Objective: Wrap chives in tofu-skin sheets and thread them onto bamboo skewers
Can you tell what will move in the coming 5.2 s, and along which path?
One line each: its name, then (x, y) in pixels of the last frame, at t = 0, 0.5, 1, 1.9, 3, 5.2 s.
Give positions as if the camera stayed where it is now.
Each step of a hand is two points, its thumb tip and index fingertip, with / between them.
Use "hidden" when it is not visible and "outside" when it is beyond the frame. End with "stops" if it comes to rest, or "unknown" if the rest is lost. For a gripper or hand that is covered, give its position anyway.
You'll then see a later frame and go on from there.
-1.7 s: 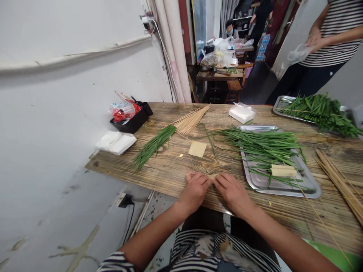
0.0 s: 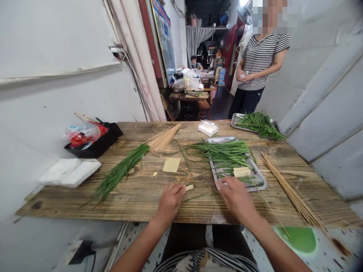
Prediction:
bamboo skewer with tofu-skin rolls: (243, 172) (246, 174) (232, 177) (193, 202) (193, 200) hidden
right hand: (223, 190)/(217, 183) (268, 204)/(263, 192) (261, 240)/(255, 218) (218, 235)/(209, 220) (218, 231)/(208, 218) unknown

